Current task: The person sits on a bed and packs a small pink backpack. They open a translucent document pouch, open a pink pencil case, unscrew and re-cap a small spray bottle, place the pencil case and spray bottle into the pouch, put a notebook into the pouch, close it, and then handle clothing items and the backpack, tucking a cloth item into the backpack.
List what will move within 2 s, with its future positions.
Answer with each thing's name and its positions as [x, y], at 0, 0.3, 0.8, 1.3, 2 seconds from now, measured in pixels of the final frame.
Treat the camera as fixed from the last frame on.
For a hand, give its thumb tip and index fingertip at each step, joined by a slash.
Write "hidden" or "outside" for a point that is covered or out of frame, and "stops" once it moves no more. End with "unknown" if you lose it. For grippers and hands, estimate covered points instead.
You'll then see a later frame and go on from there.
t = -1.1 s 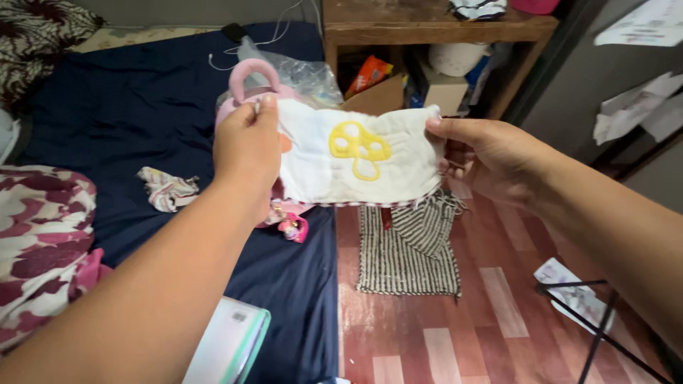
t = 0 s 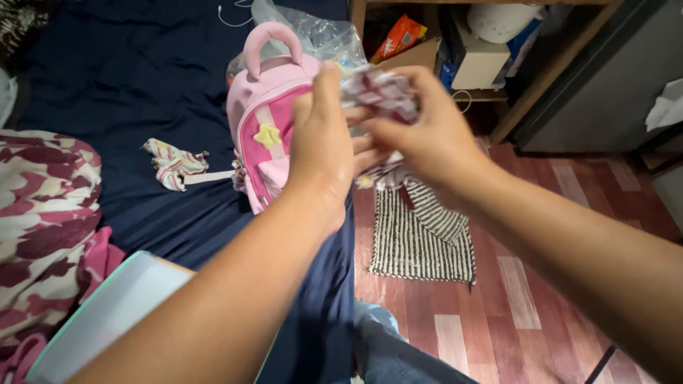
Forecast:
white cloth with mushroom print: [382, 112] [407, 115] [413, 133] [379, 200] outside
small pink backpack: [271, 123] [301, 130] [298, 135] [200, 250] outside
left hand: [328, 81]/[347, 100] [301, 102]/[286, 78] [277, 133]/[272, 121] [119, 171]/[103, 172] outside
right hand: [373, 128]/[383, 86] [424, 108]/[422, 84] [422, 123]/[418, 108] [390, 187]/[382, 167] [300, 380]/[295, 380]

